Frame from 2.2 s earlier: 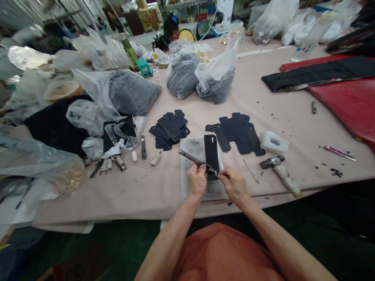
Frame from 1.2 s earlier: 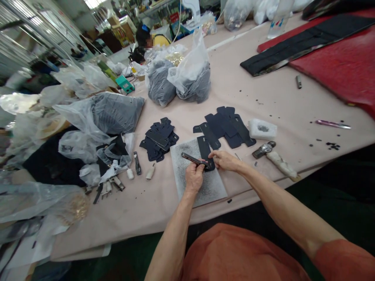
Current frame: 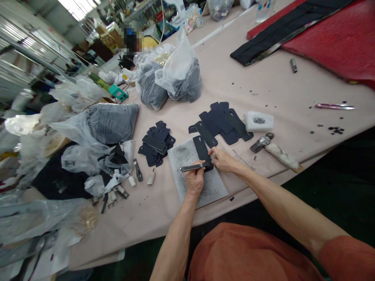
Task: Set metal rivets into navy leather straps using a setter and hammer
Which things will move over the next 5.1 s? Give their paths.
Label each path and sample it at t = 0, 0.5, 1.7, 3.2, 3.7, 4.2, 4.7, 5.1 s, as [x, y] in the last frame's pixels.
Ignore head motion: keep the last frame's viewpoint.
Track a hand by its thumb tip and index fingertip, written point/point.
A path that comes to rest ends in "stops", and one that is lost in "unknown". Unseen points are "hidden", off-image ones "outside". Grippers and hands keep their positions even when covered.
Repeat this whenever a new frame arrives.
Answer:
steel punch (setter tool): [194, 167] [196, 165] [207, 161] [196, 167] [195, 166] [204, 164] [208, 165] [208, 162]
hammer with cloth-wrapped handle: [274, 151] [274, 151] [266, 154] [268, 152] [265, 155] [255, 155] [220, 167] [220, 163]
right hand: [214, 162]/[209, 156] [214, 162]/[209, 156] [260, 163]/[266, 155] [266, 161]/[271, 139] [262, 162]/[267, 145] [257, 166]/[256, 141] [237, 182]/[214, 165] [232, 180]/[209, 162]

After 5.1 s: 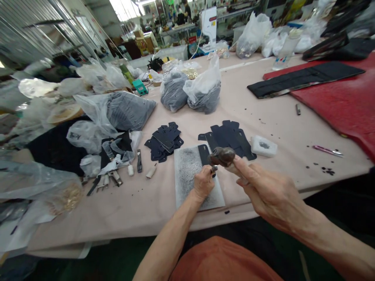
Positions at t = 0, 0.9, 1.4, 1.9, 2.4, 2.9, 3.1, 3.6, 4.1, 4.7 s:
steel punch (setter tool): [213, 169] [194, 162] [190, 167] [187, 169] [186, 169] [187, 170] [187, 170] [187, 170] [188, 171] [190, 173]
hammer with cloth-wrapped handle: [234, 167] [265, 168] [270, 176] stops
navy leather strap: [205, 158] [205, 158] [206, 162] [206, 164] [218, 153] [217, 152] [216, 149] [208, 144] [188, 138] [164, 140]
left hand: [210, 173]/[214, 171] [202, 165]/[205, 165] [197, 170]/[199, 169] [193, 171]/[196, 170] [192, 171]/[195, 170] [194, 171]/[196, 170] [194, 172]/[196, 170] [193, 172]/[195, 170] [192, 173]/[196, 170] [193, 175]/[197, 172]
right hand: [244, 182]/[229, 160] [254, 169]/[250, 165] [211, 166]/[213, 162] [209, 164]/[212, 159] [220, 157]/[218, 157] [218, 154]/[221, 152] [216, 153]/[218, 151] [208, 147]/[211, 147] [186, 141]/[189, 141] [166, 140]/[169, 137]

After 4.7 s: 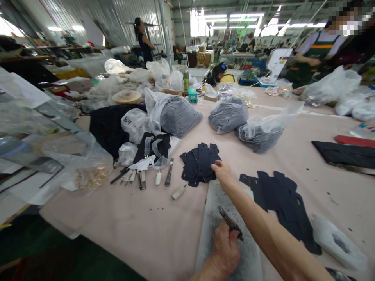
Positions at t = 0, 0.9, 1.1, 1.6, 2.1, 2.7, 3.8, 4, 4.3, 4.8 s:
steel punch (setter tool): [230, 222] [228, 215] [226, 215] [231, 231] [233, 230] [226, 221] [131, 266] [125, 272] [120, 280] outside
thin metal needle: [291, 261] [291, 261] [291, 261] [291, 261] [291, 261] hidden hidden [238, 237] [149, 268] [139, 276]
left hand: [234, 230]/[239, 227] [237, 226]/[238, 222] [237, 223]/[238, 219] [235, 228]/[243, 229] [233, 228]/[239, 231] [240, 228]/[234, 228] [136, 261]/[136, 260] [128, 266]/[128, 267] [122, 275]/[122, 275] outside
right hand: [211, 164]/[213, 160] [239, 189]/[234, 187] [259, 232]/[248, 223] [254, 256]/[246, 242] [278, 259]/[270, 249] [284, 238]/[279, 233] unknown

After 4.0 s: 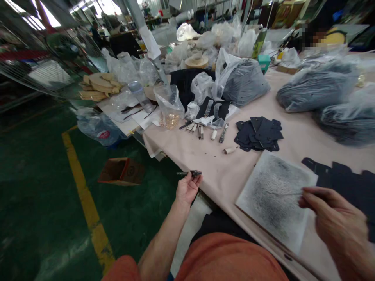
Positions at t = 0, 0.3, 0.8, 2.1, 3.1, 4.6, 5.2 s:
steel punch (setter tool): [190, 173] [188, 175] [184, 178] [178, 181] [182, 183] [179, 182] [178, 182]
thin metal needle: [285, 194] [206, 175] [195, 176] [198, 177] [181, 180] [184, 179] [184, 178]
left hand: [191, 172]/[193, 172] [188, 174]/[190, 173] [186, 176]/[186, 174] [182, 180]/[181, 177] [179, 181]/[180, 180] [176, 179]/[177, 179] [176, 178]/[178, 179]
right hand: [302, 193]/[306, 190] [211, 173]/[212, 173] [200, 178]/[197, 178] [207, 175]/[210, 174] [195, 180]/[193, 180] [195, 181]/[190, 182] [192, 178]/[188, 179]

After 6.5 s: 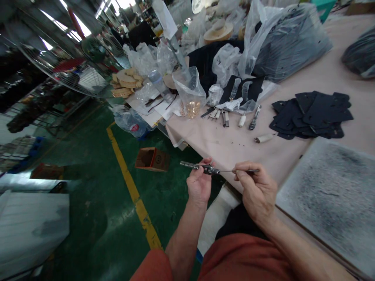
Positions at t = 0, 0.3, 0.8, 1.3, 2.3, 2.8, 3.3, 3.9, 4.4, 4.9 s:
steel punch (setter tool): [200, 167] [199, 171] [195, 173] [196, 169] [191, 168] [187, 167] [236, 157] outside hidden hidden
thin metal needle: [230, 171] [234, 169] [234, 172] [221, 171] [215, 168] [214, 163] [259, 176] [332, 199] outside outside
left hand: [203, 165]/[204, 165] [210, 170]/[207, 168] [208, 170]/[204, 169] [201, 166]/[201, 167] [198, 167]/[197, 167] [196, 163]/[194, 163] [255, 163]/[242, 158] outside outside outside
right hand: [240, 170]/[239, 169] [246, 169]/[248, 168] [242, 170]/[245, 169] [223, 169]/[218, 163] [220, 168]/[217, 172] [222, 165]/[220, 168] [368, 185]/[348, 176] outside unknown

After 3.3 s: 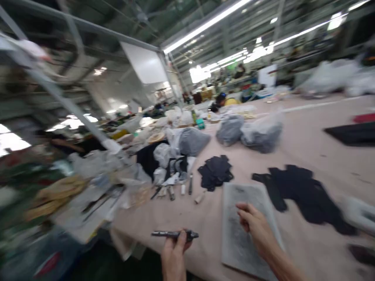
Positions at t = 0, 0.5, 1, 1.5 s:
steel punch (setter tool): [175, 234] [274, 211] outside outside
thin metal needle: [213, 243] [259, 232] [305, 220] [305, 220]
left hand: [187, 232]/[183, 232] [285, 224]/[281, 223] [292, 218]/[287, 206] [271, 209]/[265, 196]
right hand: [240, 212]/[237, 209] [301, 205]/[295, 199] outside outside

